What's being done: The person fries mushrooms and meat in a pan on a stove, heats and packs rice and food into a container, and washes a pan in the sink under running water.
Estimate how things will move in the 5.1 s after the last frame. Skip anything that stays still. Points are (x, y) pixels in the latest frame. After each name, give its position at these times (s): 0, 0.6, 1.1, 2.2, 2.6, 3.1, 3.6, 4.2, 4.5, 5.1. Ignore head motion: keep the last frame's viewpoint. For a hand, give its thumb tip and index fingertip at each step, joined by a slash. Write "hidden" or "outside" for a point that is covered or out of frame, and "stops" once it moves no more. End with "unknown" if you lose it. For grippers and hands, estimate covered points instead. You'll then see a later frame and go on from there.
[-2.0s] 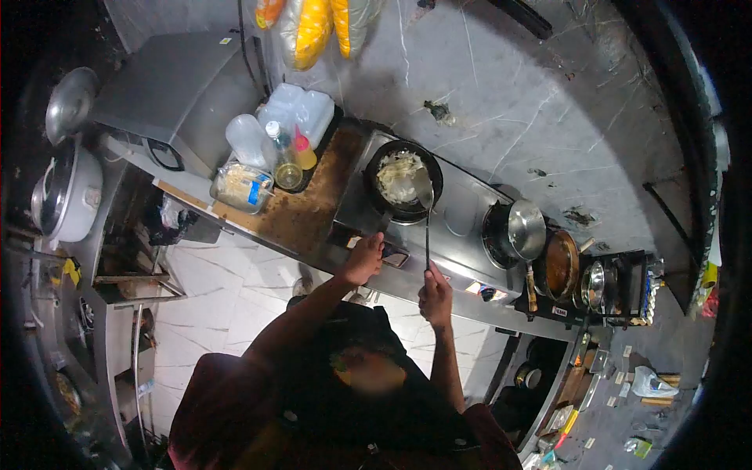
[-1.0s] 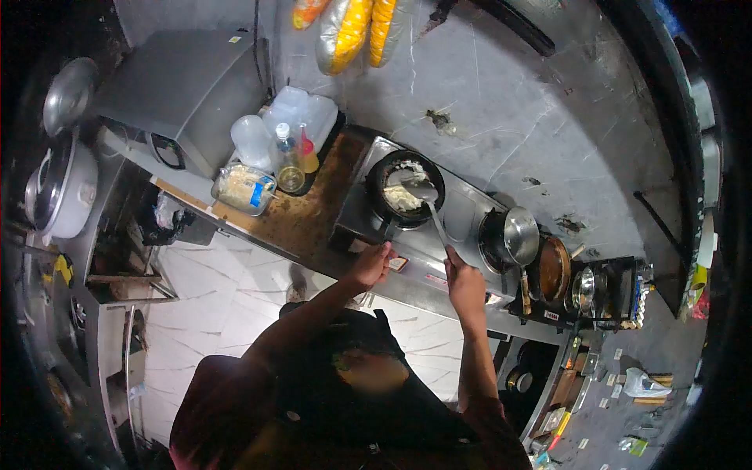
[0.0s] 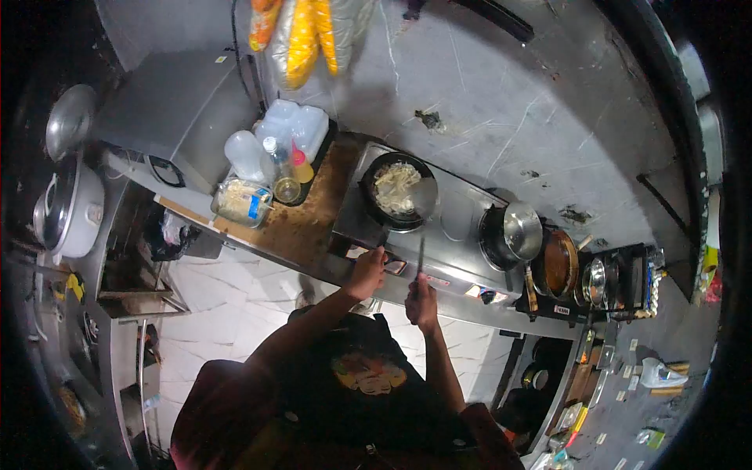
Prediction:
long metal spatula: (423, 233) (421, 218) (423, 228) (430, 242) (441, 224) (437, 219) (422, 215) (407, 206) (431, 233) (423, 214)
right hand: (424, 274)/(416, 291) (428, 264)/(426, 263) (435, 273)/(439, 259) (448, 291)/(451, 279) (466, 262)/(466, 250) (469, 241)/(467, 233) (451, 234)/(455, 227) (433, 236)/(435, 224) (463, 263)/(463, 254) (435, 255)/(437, 244)

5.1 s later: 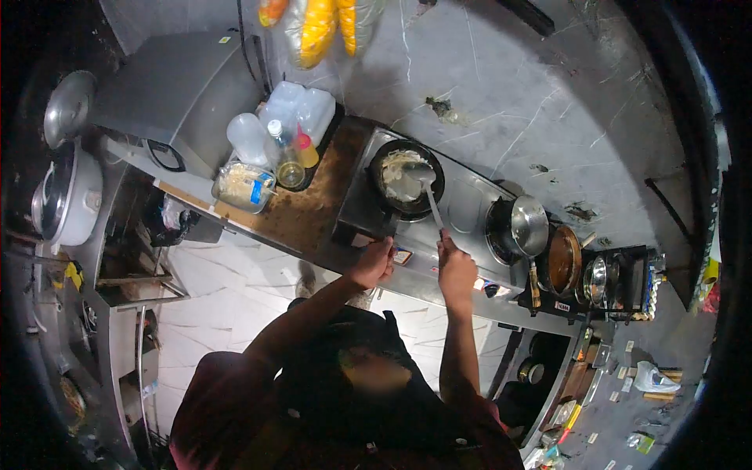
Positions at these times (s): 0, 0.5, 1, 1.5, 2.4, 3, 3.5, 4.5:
long metal spatula: (432, 204) (429, 213) (446, 221) (460, 224) (441, 229) (418, 234) (454, 269) (446, 275)
left hand: (390, 236)/(393, 255) (387, 237)/(390, 255) (388, 236)/(390, 253) (388, 226)/(386, 245) (388, 236)/(397, 254) (388, 242)/(397, 256) (165, 188)/(161, 185) (153, 147)/(158, 158)
right hand: (443, 248)/(446, 236) (443, 255)/(444, 241) (451, 264)/(452, 252) (458, 275)/(463, 261) (446, 277)/(449, 263) (417, 270)/(408, 284) (428, 301)/(413, 312) (397, 280)/(395, 283)

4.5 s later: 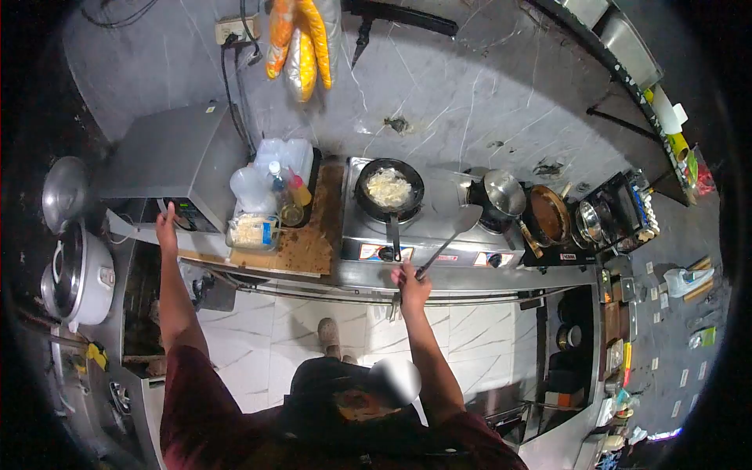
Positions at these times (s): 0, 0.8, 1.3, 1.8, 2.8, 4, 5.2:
long metal spatula: (447, 244) (383, 357) (330, 239) (304, 185) (288, 147) (243, 267) (162, 241)
microwave door: (139, 210) (116, 277) (105, 263) (131, 287) (126, 263) (110, 244) (110, 244)
clear meal container with rice and food: hidden (159, 199) (159, 199) hidden hidden hidden (150, 228)
left hand: (170, 203)/(175, 215) (116, 308)/(106, 314) (87, 251)/(72, 250) (101, 342)/(107, 338) (98, 307)/(104, 308) (154, 179)/(158, 183) (131, 230)/(135, 232)
right hand: (407, 262)/(407, 268) (380, 390)/(385, 400) (296, 297)/(308, 292) (277, 224)/(292, 216) (273, 184)/(290, 173) (223, 289)/(226, 288) (157, 263)/(165, 265)

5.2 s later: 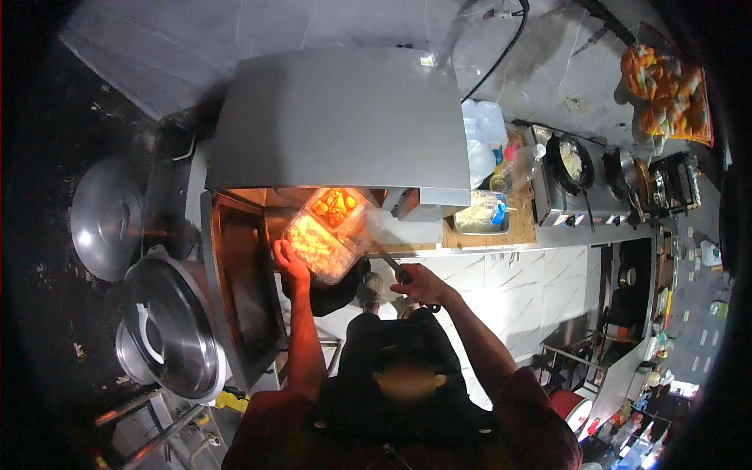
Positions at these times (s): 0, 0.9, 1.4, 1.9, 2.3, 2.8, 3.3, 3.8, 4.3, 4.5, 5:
long metal spatula: (382, 253) (548, 346) (594, 371) (611, 396) (628, 396) (658, 311) (660, 281) (657, 282) (661, 281) (663, 280) (667, 270)
clear meal container with rice and food: (328, 233) (551, 316) (622, 351) (626, 375) stops
rectangular steel food pan lid: hidden hidden hidden (673, 226) (673, 226) (673, 226) (676, 226) (677, 223) (673, 250) (675, 248) (682, 247)
left hand: (283, 243)/(286, 241) (529, 301)/(521, 295) (626, 330)/(624, 329) (635, 361)/(634, 359) (637, 353)/(633, 352) (662, 261)/(661, 262) (677, 228)/(676, 228) (679, 223)/(678, 221) (674, 250)/(673, 248) (675, 250)/(675, 247) (671, 250)/(669, 251)
right hand: (392, 286)/(402, 284) (566, 385)/(568, 383) (600, 384)/(600, 387) (619, 395)/(617, 397) (635, 390)/(633, 392) (661, 319)/(661, 321) (668, 297)/(669, 295) (667, 295)/(668, 292) (670, 294)/(672, 291) (672, 291)/(673, 289) (683, 240)/(683, 237)

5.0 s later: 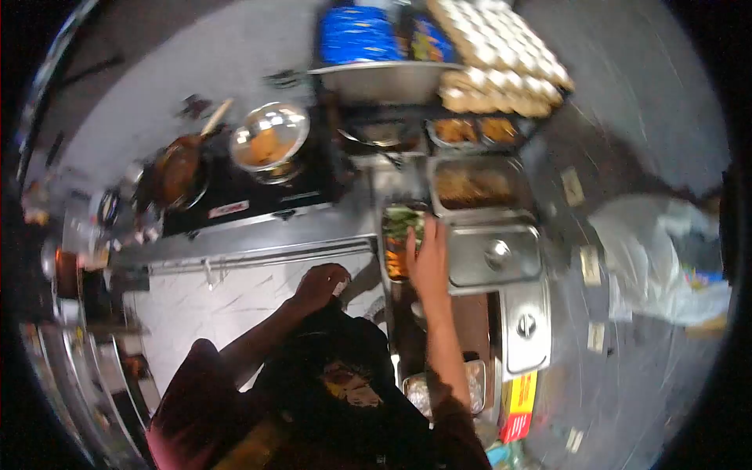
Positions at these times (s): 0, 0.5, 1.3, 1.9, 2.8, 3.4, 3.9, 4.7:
microwave door: (66, 275) (66, 275) (66, 275) (66, 275) (63, 274) (59, 255) stops
black-tipped metal tongs: (374, 146) (351, 141) (164, 224) (78, 274) (64, 278) (70, 279) (73, 253) (78, 262)
left hand: (346, 276)/(348, 276) (249, 322)/(251, 321) (110, 311)/(115, 311) (150, 369)/(157, 369) (56, 289)/(57, 293) (65, 263)/(66, 259) (70, 260)/(72, 258) (98, 241)/(99, 246)
right hand: (415, 233)/(428, 221) (378, 153)/(402, 140) (191, 250)/(196, 241) (93, 275)/(94, 273) (74, 287)/(77, 284) (81, 299)/(84, 298) (85, 271)/(88, 269) (89, 284)/(96, 286)

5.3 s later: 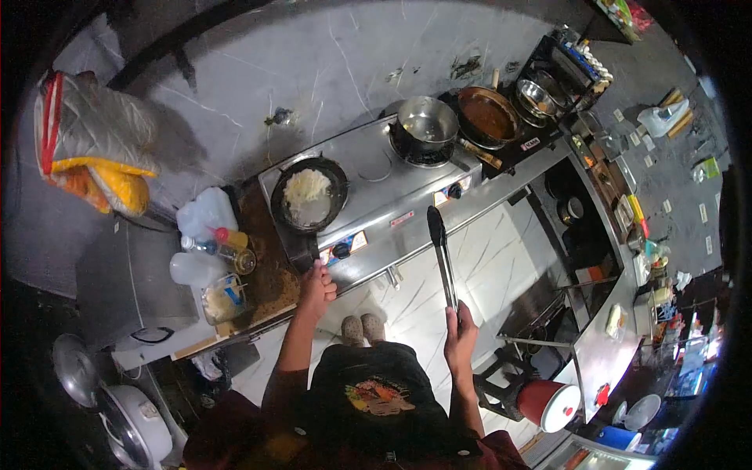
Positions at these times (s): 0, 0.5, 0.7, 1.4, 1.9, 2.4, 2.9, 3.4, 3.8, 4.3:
black frying pan: (309, 195) (308, 191) (309, 195) (502, 126) (566, 109) (581, 133) (587, 133) (591, 126) (590, 125) (592, 120)
black-tipped metal tongs: (444, 264) (465, 264) (507, 257) (640, 216) (638, 151) (601, 126) (597, 125) (604, 129) (613, 127) (613, 127)
left hand: (319, 261)/(324, 273) (306, 246)/(311, 260) (311, 252)/(315, 267) (539, 181)/(544, 187) (590, 135)/(590, 143) (604, 159)/(608, 163) (607, 156)/(611, 162) (610, 148)/(613, 154) (607, 146)/(609, 150) (605, 136)/(606, 142)
right hand: (452, 308)/(454, 304) (466, 314)/(459, 314) (502, 307)/(496, 303) (639, 237)/(637, 240) (642, 165)/(646, 166) (605, 129)/(604, 125) (600, 129)/(601, 128) (610, 133)/(608, 134) (620, 133)/(619, 137) (620, 136)/(619, 140)

